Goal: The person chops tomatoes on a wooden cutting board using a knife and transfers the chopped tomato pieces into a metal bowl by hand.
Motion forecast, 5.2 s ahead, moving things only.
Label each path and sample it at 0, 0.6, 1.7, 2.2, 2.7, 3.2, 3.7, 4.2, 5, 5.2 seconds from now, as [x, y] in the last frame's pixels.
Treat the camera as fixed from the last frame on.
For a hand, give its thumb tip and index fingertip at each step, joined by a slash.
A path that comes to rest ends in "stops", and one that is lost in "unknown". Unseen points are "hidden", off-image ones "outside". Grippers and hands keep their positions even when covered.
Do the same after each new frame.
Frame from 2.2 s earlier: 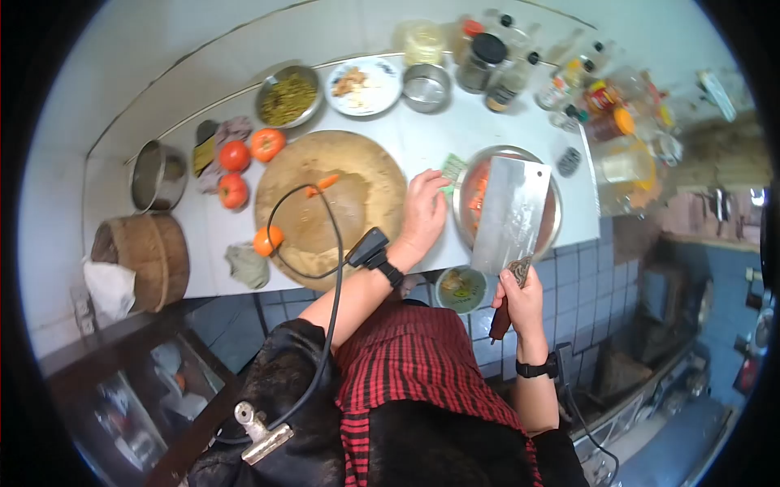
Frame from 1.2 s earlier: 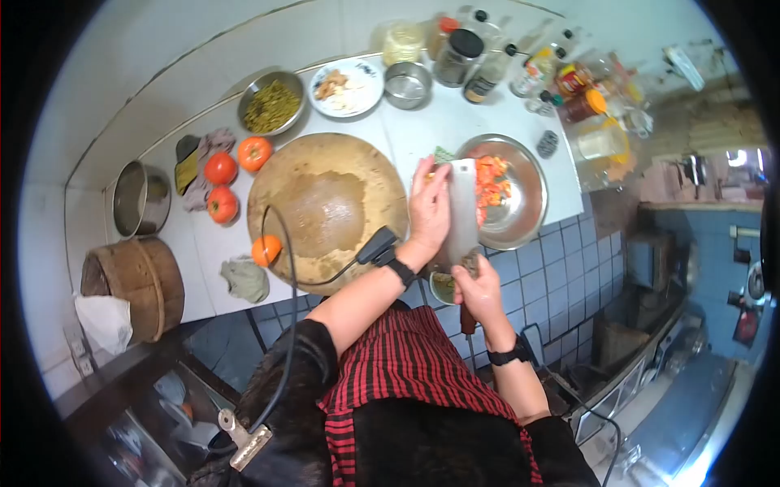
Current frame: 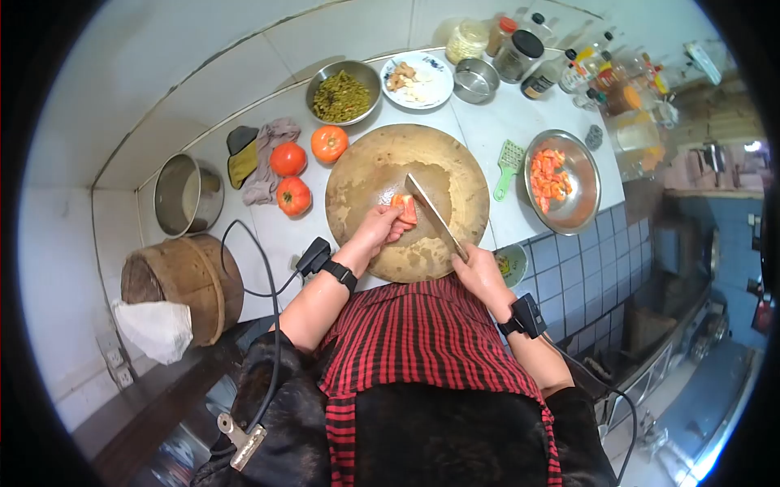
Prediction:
steel cleaver with wooden handle: [438, 217] [413, 215] [412, 216] [408, 213] [393, 198] [389, 203] [390, 212] [414, 180] [430, 194] [435, 193]
tomato half: [403, 209] [405, 216] [402, 212] [403, 213] [403, 211] [404, 210] [408, 211] [412, 213] [421, 212] [419, 212]
left hand: [403, 206]/[405, 213] [397, 226]/[402, 210] [396, 222]/[396, 211] [392, 222]/[392, 215] [389, 224]/[390, 217] [386, 224]/[388, 217] [386, 225]/[386, 219] [397, 226]/[411, 198] [412, 228]/[417, 197] [412, 228]/[418, 202]
right hand: [456, 257]/[458, 249] [435, 253]/[442, 243] [440, 253]/[450, 251] [437, 249]/[449, 249] [419, 232]/[429, 233] [411, 233]/[419, 233] [417, 246]/[426, 244] [432, 222]/[440, 220] [438, 234]/[448, 236] [446, 237]/[454, 239]

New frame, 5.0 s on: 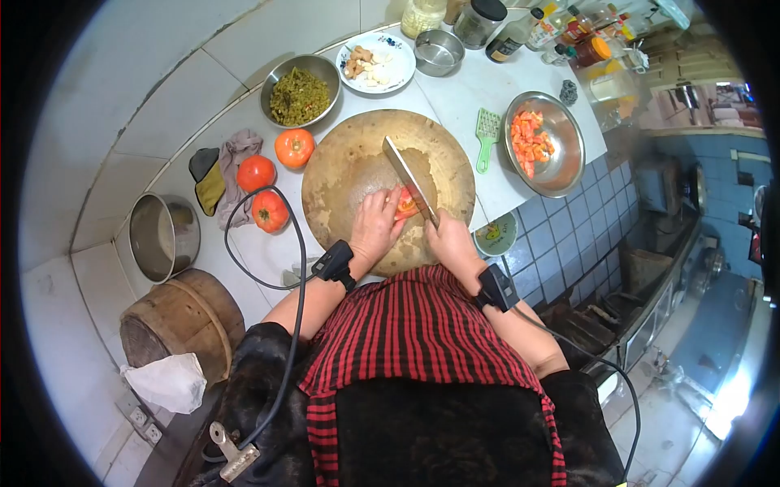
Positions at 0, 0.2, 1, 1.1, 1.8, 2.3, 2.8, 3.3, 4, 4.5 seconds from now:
steel cleaver with wooden handle: [412, 183] [417, 181] [395, 189] [390, 175] [391, 186] [383, 194] [372, 204] [385, 214] [473, 215] [461, 208]
tomato half: [406, 203] [404, 204] [401, 207] [398, 207] [389, 216] [391, 211] [396, 206] [401, 197] [399, 209] [399, 209]
left hand: [399, 221]/[399, 188] [400, 221]/[401, 194] [395, 219]/[390, 213] [395, 220]/[390, 209] [387, 229]/[382, 214] [377, 232]/[373, 228] [374, 234]/[371, 234] [383, 227]/[377, 213] [445, 241]/[441, 231] [444, 239]/[443, 231]
right hand: [428, 223]/[438, 223] [438, 226]/[446, 225] [413, 230]/[422, 227] [409, 215]/[418, 212] [416, 229]/[423, 225] [408, 235]/[415, 229] [400, 242]/[408, 236] [433, 239]/[436, 226] [513, 222]/[520, 211] [502, 210]/[506, 201]

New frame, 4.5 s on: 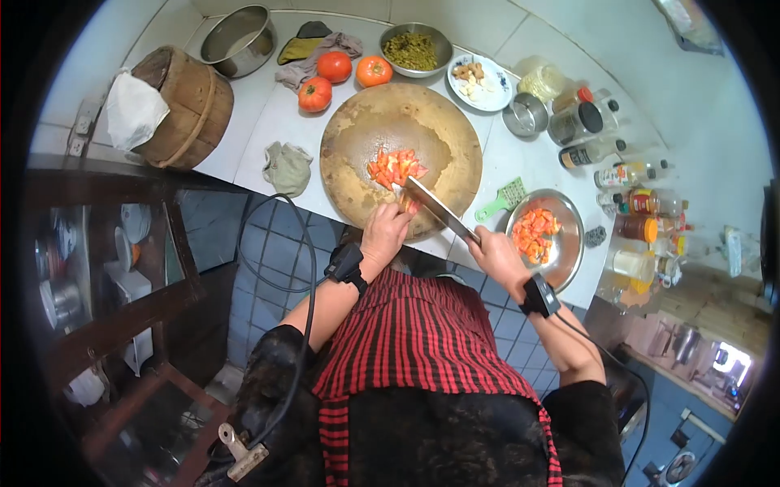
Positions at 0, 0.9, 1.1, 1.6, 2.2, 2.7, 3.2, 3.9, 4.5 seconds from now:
steel cleaver with wooden handle: [440, 211] [462, 219] [444, 206] [413, 179] [557, 279] [539, 268] [435, 156] [427, 153] [422, 150]
tomato half: [396, 170] [402, 174] [410, 174] [411, 163] [567, 232] hidden hidden hidden hidden
red tomato with green stem: [314, 95] [314, 95] [314, 95] [314, 95] [314, 95] [314, 95] [321, 89] [405, 157] [404, 157]
left hand: [405, 224]/[410, 215] [401, 185]/[382, 141] [412, 205]/[402, 146] [426, 190]/[427, 149] [565, 251]/[573, 238] [456, 151]/[463, 146] [331, 100]/[316, 74] [403, 169]/[405, 134] [405, 161]/[396, 127]
right hand: [469, 241]/[478, 241] [457, 246]/[458, 254] [434, 232]/[435, 240] [395, 211]/[396, 219] [538, 300]/[539, 303] [521, 297]/[522, 297] [429, 202]/[431, 204] [419, 194]/[427, 204] [416, 192]/[425, 201]

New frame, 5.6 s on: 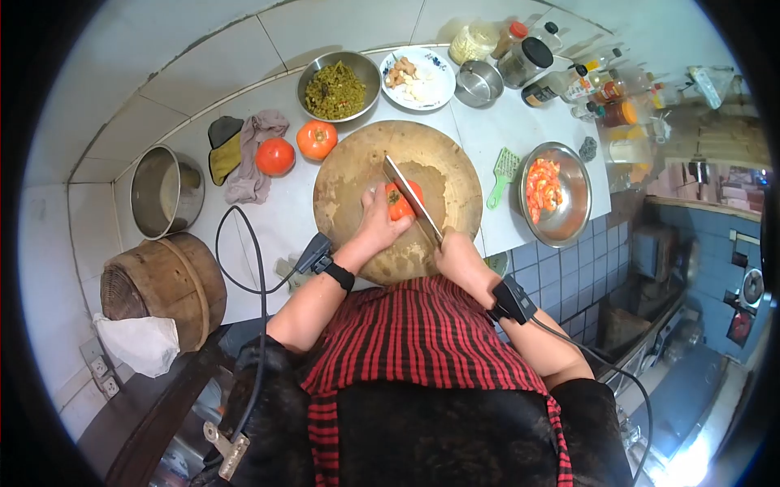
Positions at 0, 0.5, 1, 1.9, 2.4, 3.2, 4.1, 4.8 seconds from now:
steel cleaver with wooden handle: [414, 200] [408, 178] [405, 201] [382, 179] [381, 211] [358, 183] [459, 215] [591, 296]
red tomato with green stem: [402, 201] [388, 212] [383, 214] [382, 214] [374, 224] [367, 224] [354, 221] [354, 221]
left hand: [409, 219]/[386, 182] [396, 230]/[375, 194] [391, 230]/[374, 198] [389, 228]/[373, 199] [384, 238]/[363, 206] [378, 236]/[363, 207] [409, 216]/[450, 219] [516, 279]/[514, 278]
right hand: [440, 247]/[442, 245] [428, 222]/[434, 217] [424, 248]/[433, 242] [400, 224]/[407, 219] [408, 248]/[417, 244] [382, 227]/[388, 225] [456, 270]/[453, 261] [572, 324]/[573, 323]

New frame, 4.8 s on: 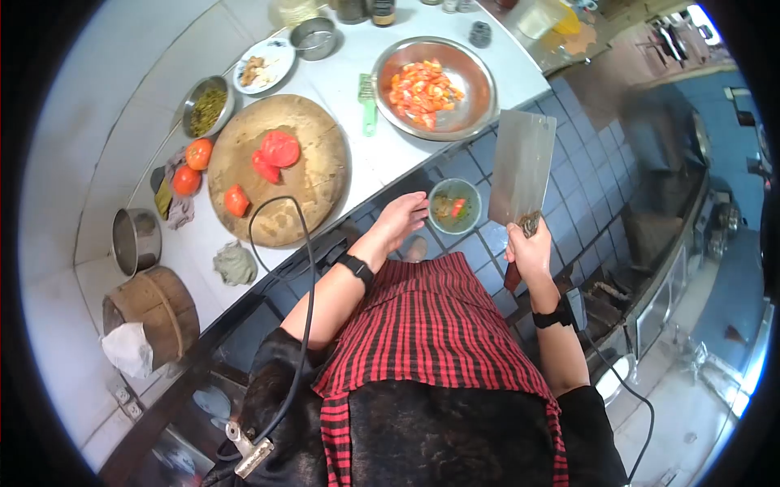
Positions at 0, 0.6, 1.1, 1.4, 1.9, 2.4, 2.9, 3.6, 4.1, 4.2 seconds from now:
steel cleaver with wooden handle: [522, 177] [252, 189] [236, 202] [235, 195] [229, 195] [220, 189] [228, 195] [223, 203] [212, 174] [213, 169]
left hand: [415, 194]/[424, 196] [244, 204]/[226, 194] [241, 209]/[231, 198] [240, 209]/[231, 197] [237, 208]/[228, 199] [236, 212]/[227, 203] [236, 211]/[229, 203] [236, 213]/[229, 207] [234, 207]/[223, 181] [238, 206]/[230, 179]
right hand: [510, 224]/[513, 222] [282, 221]/[298, 214] [269, 214]/[275, 203] [264, 209]/[270, 201] [256, 205]/[262, 198] [243, 201]/[250, 193] [253, 206]/[262, 199] [248, 210]/[257, 204] [235, 195]/[240, 187] [235, 191]/[241, 184]

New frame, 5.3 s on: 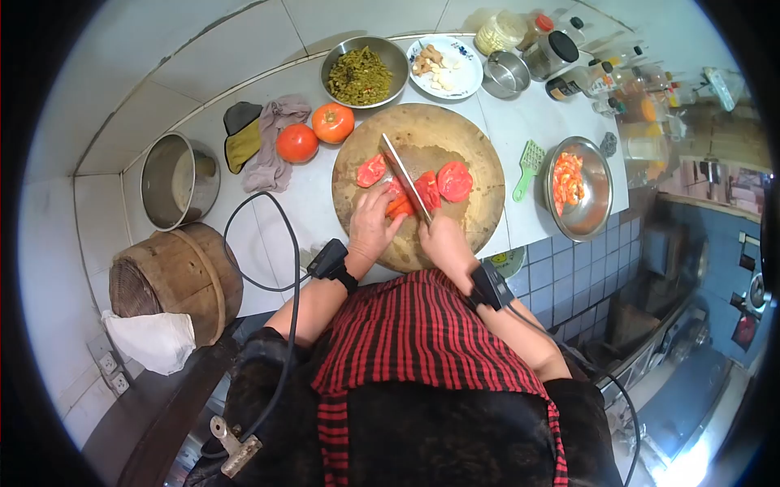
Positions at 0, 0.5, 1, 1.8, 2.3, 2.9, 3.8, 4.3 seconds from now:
steel cleaver with wooden handle: [406, 179] [415, 190] [409, 184] [398, 176] [389, 166] [386, 178] [404, 201] [396, 199]
left hand: [402, 217]/[394, 196] [401, 214]/[395, 195] [381, 179]/[372, 158] [370, 176]/[366, 169] [377, 190]/[375, 180] [380, 202]/[378, 196] [398, 224]/[393, 210] [401, 230]/[394, 219]
right hand: [423, 223]/[433, 224] [433, 240]/[442, 239] [429, 235]/[436, 236] [423, 216]/[432, 212] [416, 203]/[426, 204] [416, 211]/[423, 206] [439, 241]/[447, 236] [429, 235]/[436, 230]

